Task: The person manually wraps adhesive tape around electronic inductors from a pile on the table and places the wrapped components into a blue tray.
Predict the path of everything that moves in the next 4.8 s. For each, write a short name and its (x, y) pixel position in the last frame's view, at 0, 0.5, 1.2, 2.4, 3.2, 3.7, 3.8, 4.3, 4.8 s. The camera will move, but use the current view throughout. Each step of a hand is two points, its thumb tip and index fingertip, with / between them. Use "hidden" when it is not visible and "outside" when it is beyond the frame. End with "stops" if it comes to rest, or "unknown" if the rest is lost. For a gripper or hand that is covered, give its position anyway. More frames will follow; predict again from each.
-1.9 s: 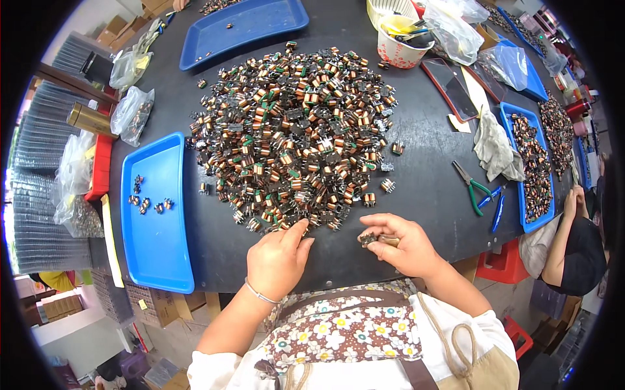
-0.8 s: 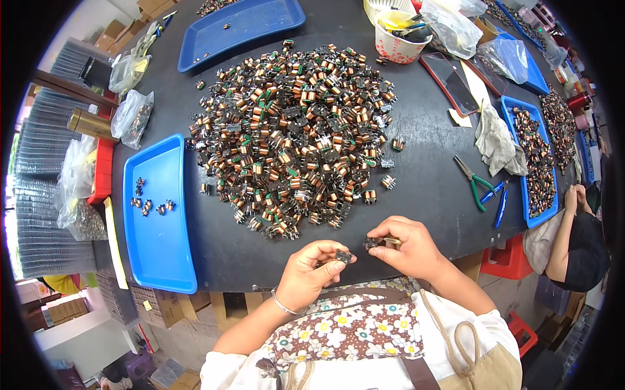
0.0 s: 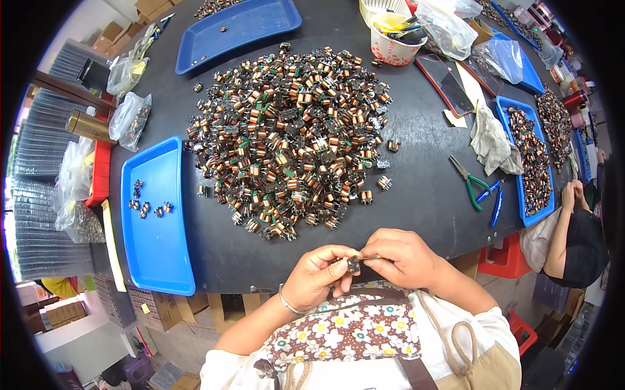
small blade tool with yellowish taped handle: (371, 257) (367, 259) (361, 268) (357, 259) (359, 273) (375, 206) (378, 223) (393, 195) (380, 246)
copper-wound inductor: (353, 265) (352, 264) (348, 273) (343, 261) (344, 270) (325, 278) (326, 277) hidden hidden
copper-wound inductor: (335, 262) hidden hidden (325, 263) (327, 269) (318, 280) (320, 280) hidden hidden
copper-wound inductor: (366, 197) (366, 197) (366, 197) (366, 197) (366, 197) (366, 201) (360, 217) (351, 254) (342, 254)
copper-wound inductor: (384, 182) (384, 182) (384, 182) (384, 182) (384, 182) (384, 182) (384, 182) (382, 190) (359, 251)
left hand: (344, 263)/(355, 255) (342, 261)/(356, 252) (339, 271)/(353, 261) (337, 264)/(341, 255) (338, 272)/(340, 265) (329, 252)/(338, 261) (335, 251)/(344, 247) (351, 258)/(354, 248) (356, 258)/(353, 246)
right hand: (369, 262)/(366, 255) (368, 264)/(364, 258) (364, 272)/(363, 268) (362, 264)/(360, 259) (366, 273)/(365, 270) (366, 213)/(368, 200) (368, 227)/(363, 217) (388, 198)/(383, 186) (363, 257)/(363, 245)

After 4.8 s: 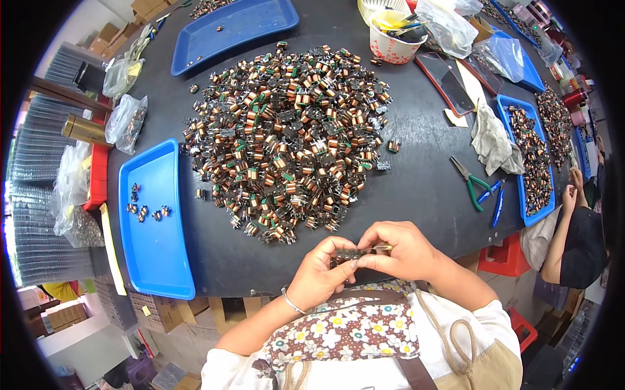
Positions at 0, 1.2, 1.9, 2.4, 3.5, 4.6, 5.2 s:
small blade tool with yellowish taped handle: (381, 249) (383, 222) (372, 262) (391, 219) (373, 260) (400, 198) hidden
copper-wound inductor: (359, 253) (346, 260) (356, 271) (341, 269) hidden hidden hidden
copper-wound inductor: (384, 165) (384, 165) (384, 165) (375, 216) (357, 266) hidden hidden
left hand: (356, 261)/(353, 248) (340, 263)/(350, 253) (350, 272)/(359, 260) (331, 261)/(350, 258) (353, 271)/(356, 259) (115, 271)/(110, 170) (134, 387)/(76, 306)
right hand: (364, 260)/(363, 248) (380, 228)/(376, 211) (374, 264)/(371, 259) (379, 227)/(379, 213) (376, 264)/(373, 258) (390, 197)/(388, 196) unknown

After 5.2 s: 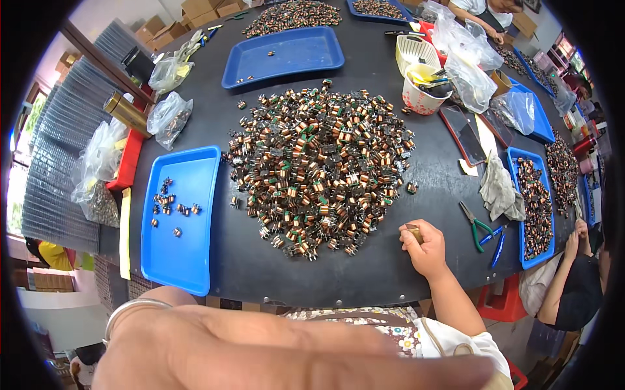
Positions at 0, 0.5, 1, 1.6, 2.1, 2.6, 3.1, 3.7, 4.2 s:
left hand: (197, 330)/(211, 227) outside (224, 351)/(244, 288) (213, 333)/(235, 265) (206, 305)/(224, 236) (194, 272)/(214, 203) (135, 257)/(138, 176) (113, 270)/(107, 215) (80, 220)/(77, 186)

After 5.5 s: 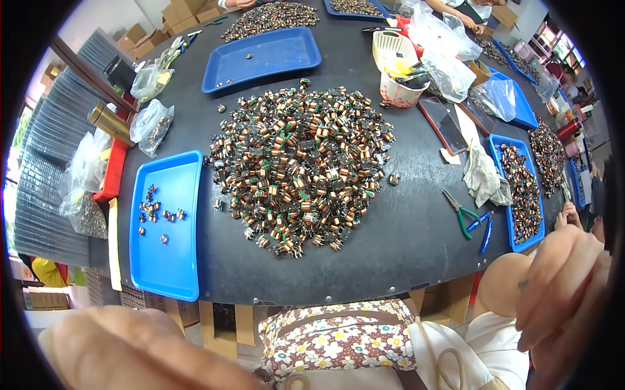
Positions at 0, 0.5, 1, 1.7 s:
left hand: (171, 285)/(201, 253) (148, 271)/(169, 243) (215, 277)/(239, 251) (287, 263)/(279, 247)

